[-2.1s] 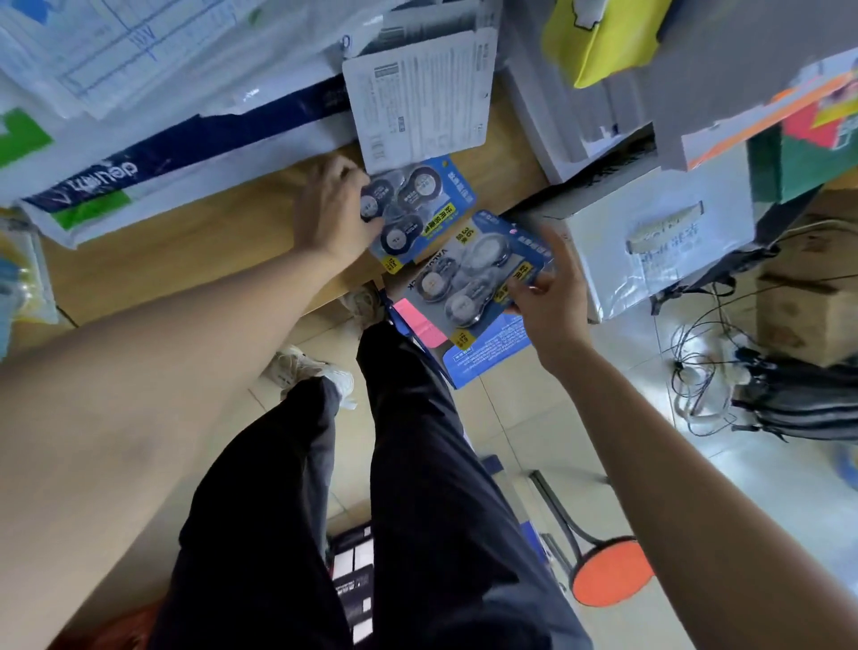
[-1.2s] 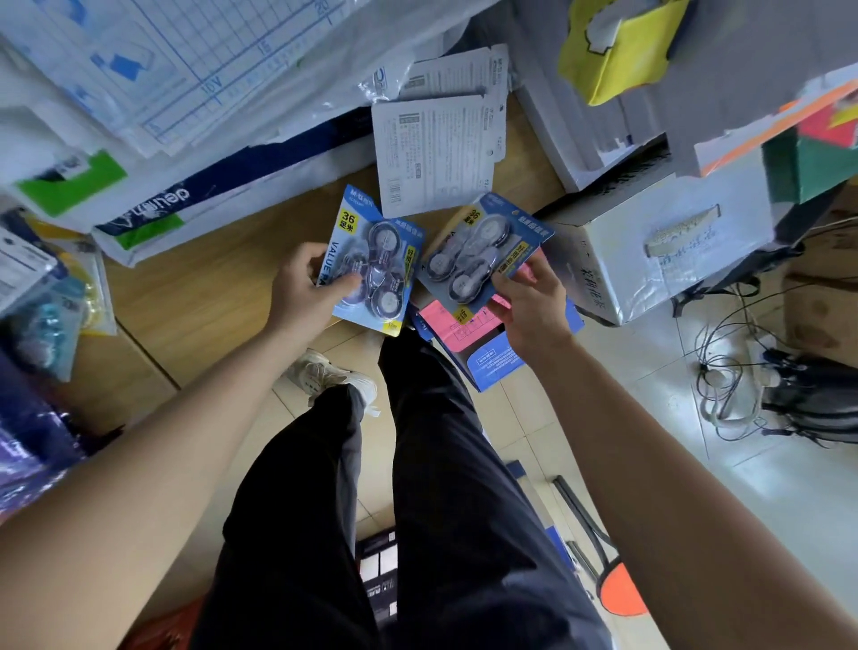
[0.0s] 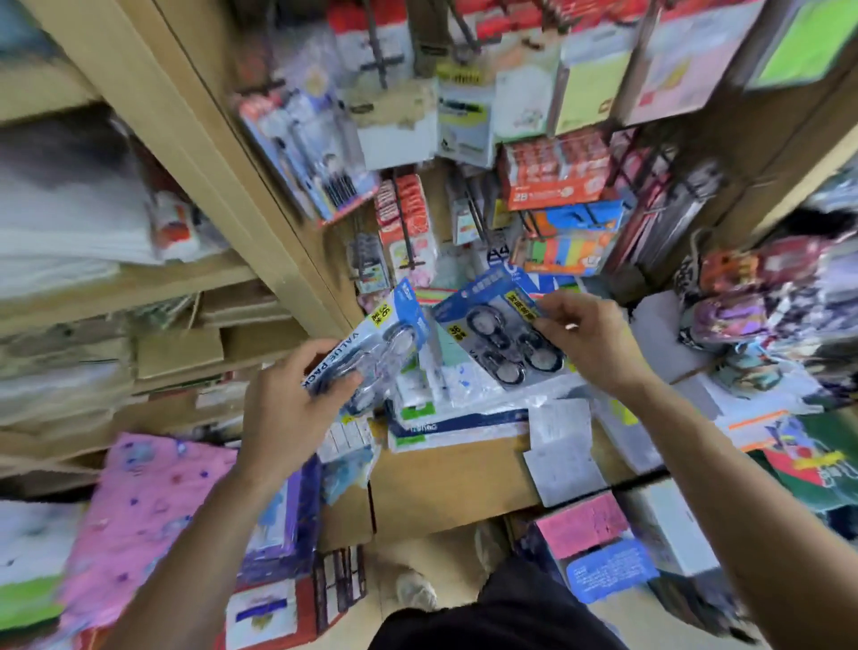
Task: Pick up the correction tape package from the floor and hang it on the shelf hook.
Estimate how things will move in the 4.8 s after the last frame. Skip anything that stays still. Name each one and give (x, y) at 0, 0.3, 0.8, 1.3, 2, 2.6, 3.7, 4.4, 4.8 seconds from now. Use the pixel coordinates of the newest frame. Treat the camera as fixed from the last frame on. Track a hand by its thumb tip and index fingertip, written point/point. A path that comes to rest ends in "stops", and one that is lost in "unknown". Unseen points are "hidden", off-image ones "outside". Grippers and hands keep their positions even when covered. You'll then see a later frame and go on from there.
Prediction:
blue correction tape value pack: (501, 331) (471, 234) outside outside hidden hidden hidden hidden hidden
blue correction tape value pack: (371, 351) (287, 252) outside hidden hidden hidden hidden hidden hidden
left hand: (359, 376)/(345, 348) (272, 276)/(258, 238) outside unknown
right hand: (541, 323)/(537, 312) (522, 218)/(515, 203) outside outside unknown

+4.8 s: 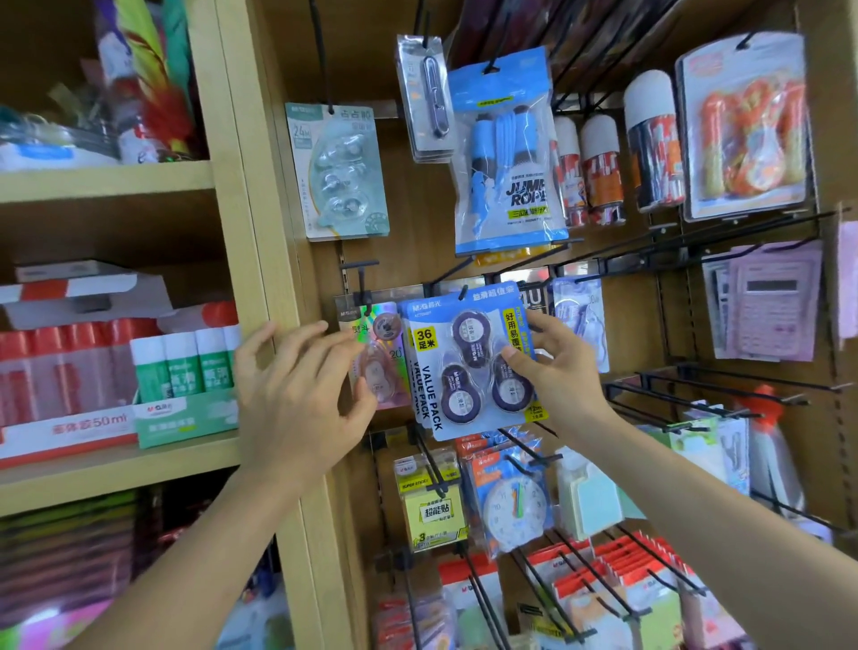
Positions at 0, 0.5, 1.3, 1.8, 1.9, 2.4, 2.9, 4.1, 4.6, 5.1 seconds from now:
left hand: (357, 367)/(348, 344) (356, 367)/(344, 345) (372, 456)/(371, 435) outside outside outside outside outside outside outside
right hand: (505, 344)/(513, 314) (451, 389)/(457, 332) (483, 503)/(472, 461) outside outside outside outside outside outside outside

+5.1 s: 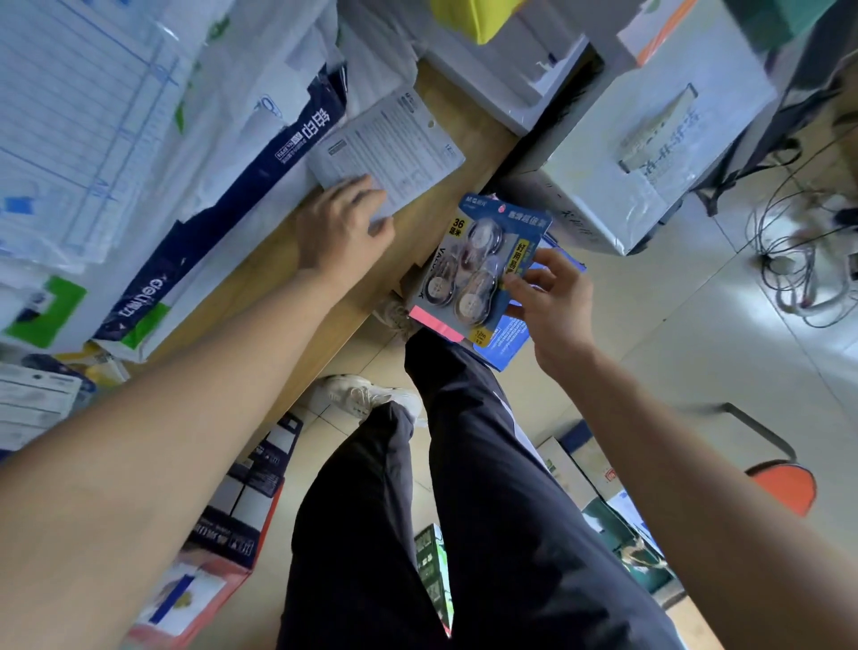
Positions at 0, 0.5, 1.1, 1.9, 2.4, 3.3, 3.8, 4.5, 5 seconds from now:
blue correction tape value pack: (479, 268) (455, 315) hidden hidden hidden hidden hidden hidden hidden
blue correction tape value pack: (389, 150) (283, 328) hidden hidden hidden hidden hidden hidden hidden
left hand: (380, 215)/(375, 199) (250, 328)/(257, 325) unknown
right hand: (507, 277)/(517, 265) (500, 307)/(499, 301) unknown

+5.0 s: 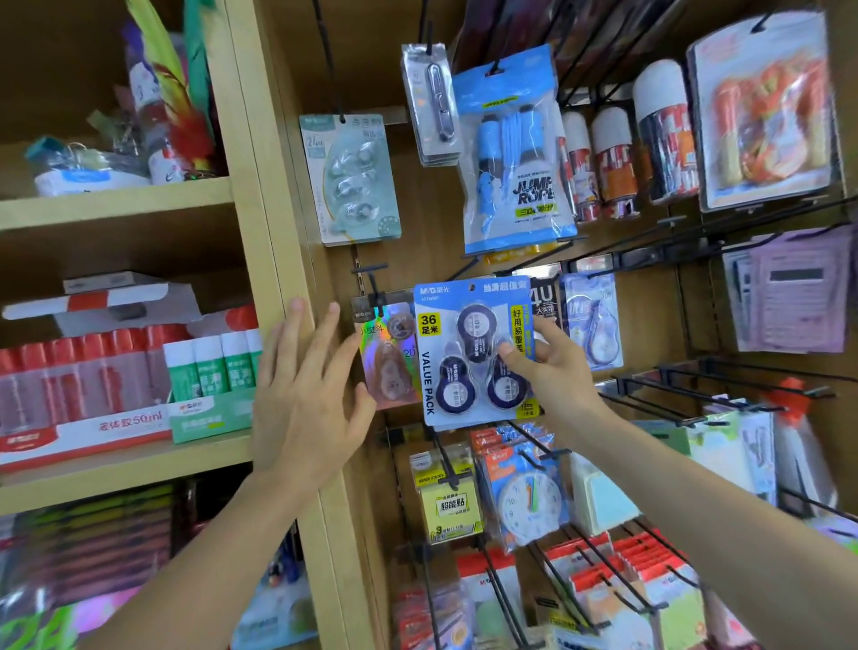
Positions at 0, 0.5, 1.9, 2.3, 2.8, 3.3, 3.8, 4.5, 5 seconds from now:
left hand: (359, 380)/(347, 334) (355, 382)/(346, 344) outside outside unknown
right hand: (501, 342)/(503, 319) (508, 339)/(524, 322) outside outside outside outside outside outside outside

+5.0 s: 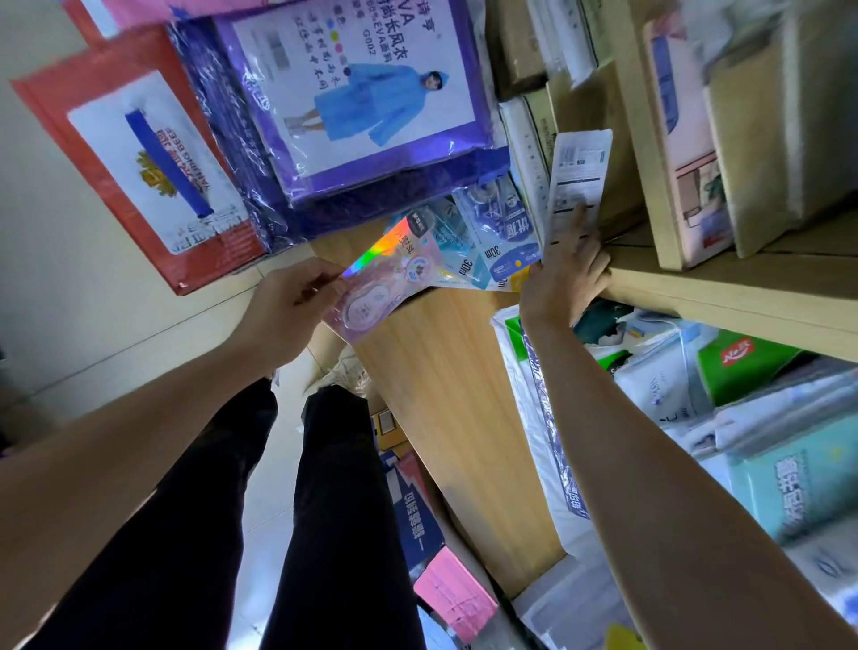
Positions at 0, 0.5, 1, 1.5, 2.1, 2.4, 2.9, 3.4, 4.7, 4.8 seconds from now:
pink holographic correction tape pack: (382, 277) (370, 286) (404, 355) hidden hidden hidden hidden hidden hidden hidden
green holographic correction tape pack: (576, 188) (505, 242) (496, 446) outside hidden hidden hidden hidden hidden hidden
left hand: (335, 284)/(348, 287) (324, 293)/(335, 299) (314, 372)/(322, 400) unknown
right hand: (549, 277)/(587, 211) (527, 281)/(524, 296) (576, 428)/(580, 437) outside unknown

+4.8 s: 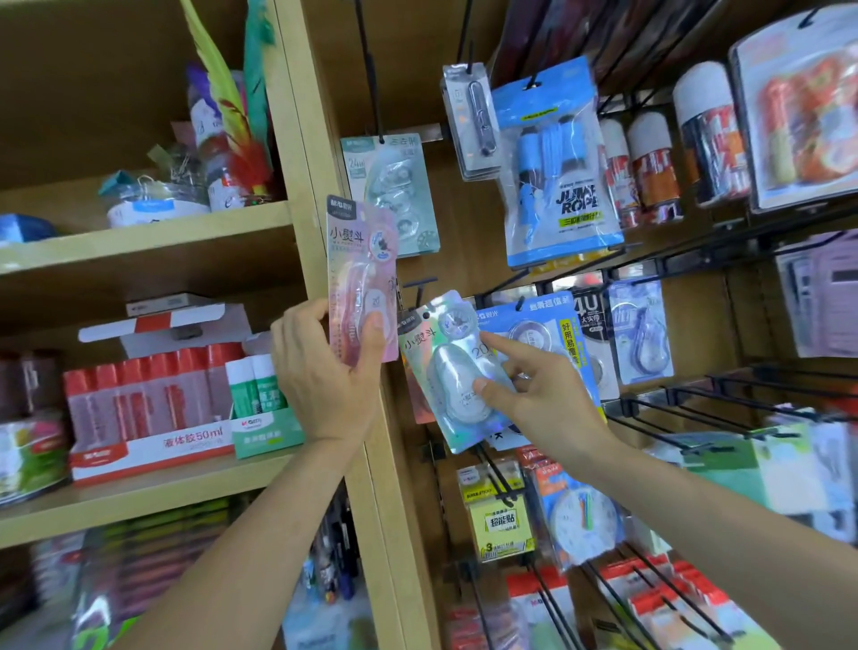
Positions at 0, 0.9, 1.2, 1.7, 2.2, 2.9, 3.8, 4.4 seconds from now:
pink holographic correction tape pack: (362, 280) (365, 282) (371, 286) (383, 291) (385, 308) (467, 374) (446, 378) (426, 372)
green holographic correction tape pack: (454, 371) (439, 382) (427, 370) (430, 390) (430, 390) (430, 390) (430, 390) hidden
left hand: (374, 311)/(337, 312) (372, 311)/(336, 313) (378, 312)/(341, 311) (367, 313)/(349, 312) (380, 360)/(358, 319) (367, 377)/(329, 313) (369, 389)/(334, 325) (369, 392)/(335, 327)
right hand: (475, 378)/(478, 329) (439, 412)/(426, 359) (431, 402)/(421, 357) (423, 334)/(429, 307) (401, 333)/(407, 328) (486, 391)/(495, 376) (466, 384)/(477, 328) (423, 415)/(415, 367)

